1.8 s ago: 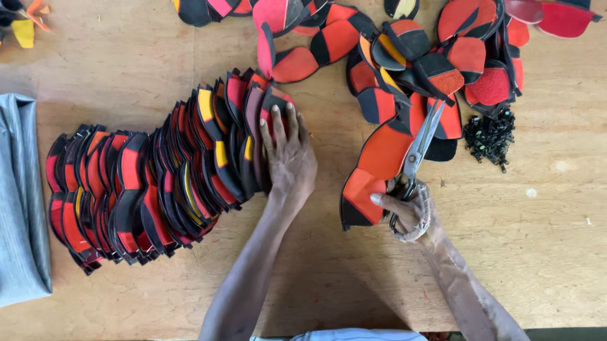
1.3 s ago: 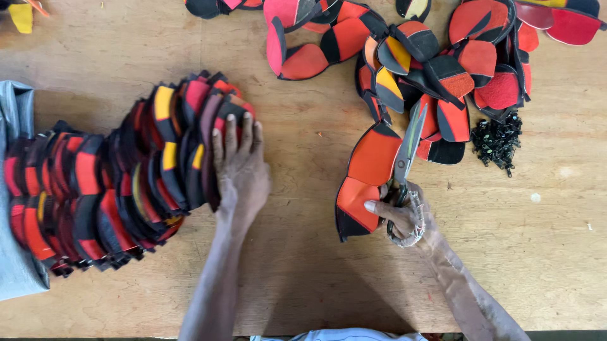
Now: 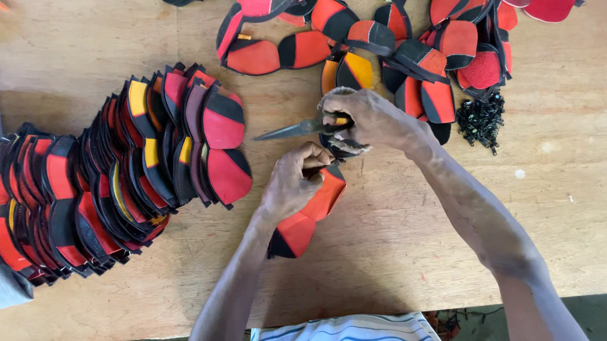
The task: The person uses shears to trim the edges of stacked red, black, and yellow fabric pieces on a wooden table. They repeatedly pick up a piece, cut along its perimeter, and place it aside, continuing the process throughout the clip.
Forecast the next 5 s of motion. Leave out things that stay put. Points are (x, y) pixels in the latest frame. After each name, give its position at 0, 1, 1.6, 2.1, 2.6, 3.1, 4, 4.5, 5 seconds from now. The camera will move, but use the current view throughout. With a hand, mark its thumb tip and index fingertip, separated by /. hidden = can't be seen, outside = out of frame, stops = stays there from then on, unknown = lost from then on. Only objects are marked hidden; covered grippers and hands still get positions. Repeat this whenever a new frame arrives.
metal shears: (311, 126) (342, 93) (381, 115) (419, 135) (394, 163) (394, 158) (402, 143) (406, 157) (398, 163)
red-orange two-lobed fabric piece with black tip: (307, 213) (295, 211) (305, 221) (330, 189) (340, 193) (343, 196) (343, 188) (329, 191) (329, 193)
orange and black two-lobed fabric piece: hidden hidden (344, 111) (327, 102) (331, 107) (336, 107) (336, 105) (341, 106) (342, 108)
tangled chain of linked red and black fabric pieces: (398, 52) (385, 62) (386, 56) (405, 61) stops
left hand: (317, 175)/(324, 161) (301, 175)/(328, 162) (314, 187)/(332, 146) (319, 168)/(324, 107) (326, 169)/(329, 108) (329, 169)/(333, 109) (330, 169)/(333, 107) (323, 171)/(339, 111) (324, 175)/(342, 114)
right hand: (330, 135)/(328, 116) (356, 116)/(364, 103) (425, 23)/(425, 25) (410, 167)/(436, 144) (427, 179)/(436, 160) (418, 164)/(433, 149) (431, 148)/(447, 140) (423, 172)/(430, 159) (418, 176)/(417, 159)

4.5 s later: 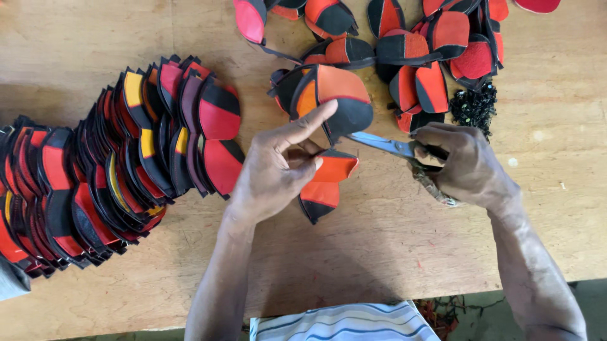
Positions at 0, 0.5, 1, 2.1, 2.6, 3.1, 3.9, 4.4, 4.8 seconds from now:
metal shears: (398, 148) (390, 155) (399, 151) (389, 164) (356, 79) (370, 113) (391, 163) (400, 161) (408, 168)
red-orange two-lobed fabric piece with black tip: (324, 183) (324, 185) (323, 185) (230, 110) stops
orange and black two-lobed fabric piece: (334, 98) (334, 100) (332, 101) (342, 193) (316, 215) (312, 216) (327, 195) (324, 198) (333, 193)
tangled chain of linked red and black fabric pieces: (398, 50) (398, 50) (398, 50) (387, 53) stops
left hand: (317, 163)/(332, 102) (319, 167)/(335, 105) (319, 167)/(333, 107) (315, 142)/(292, 126) (331, 157)/(328, 124) (329, 165)/(315, 126) (327, 157)/(336, 109) (331, 165)/(336, 111) (342, 164)/(349, 111)
right hand: (415, 163)/(422, 150) (410, 166)/(409, 150) (415, 164)/(417, 153) (362, 211)/(377, 197) (360, 110)/(364, 80) unknown

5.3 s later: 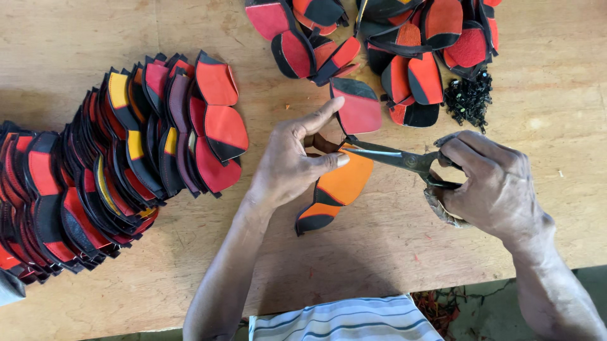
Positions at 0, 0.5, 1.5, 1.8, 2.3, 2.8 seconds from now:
metal shears: (410, 161) (406, 160) (411, 144) (376, 156) (359, 94) (401, 143)
orange and black two-lobed fabric piece: (332, 191) (334, 191) (324, 199) (334, 202) (328, 201) (321, 198)
left hand: (346, 163)/(341, 98) (345, 161)/(340, 98) (334, 171)/(336, 101) (344, 173)/(346, 108) (342, 174)/(342, 126) (329, 171)/(323, 104)
right hand: (440, 180)/(446, 155) (432, 177)/(441, 156) (439, 144)/(451, 133) (397, 153)/(393, 132) (382, 116)/(389, 109) (431, 154)/(431, 130)

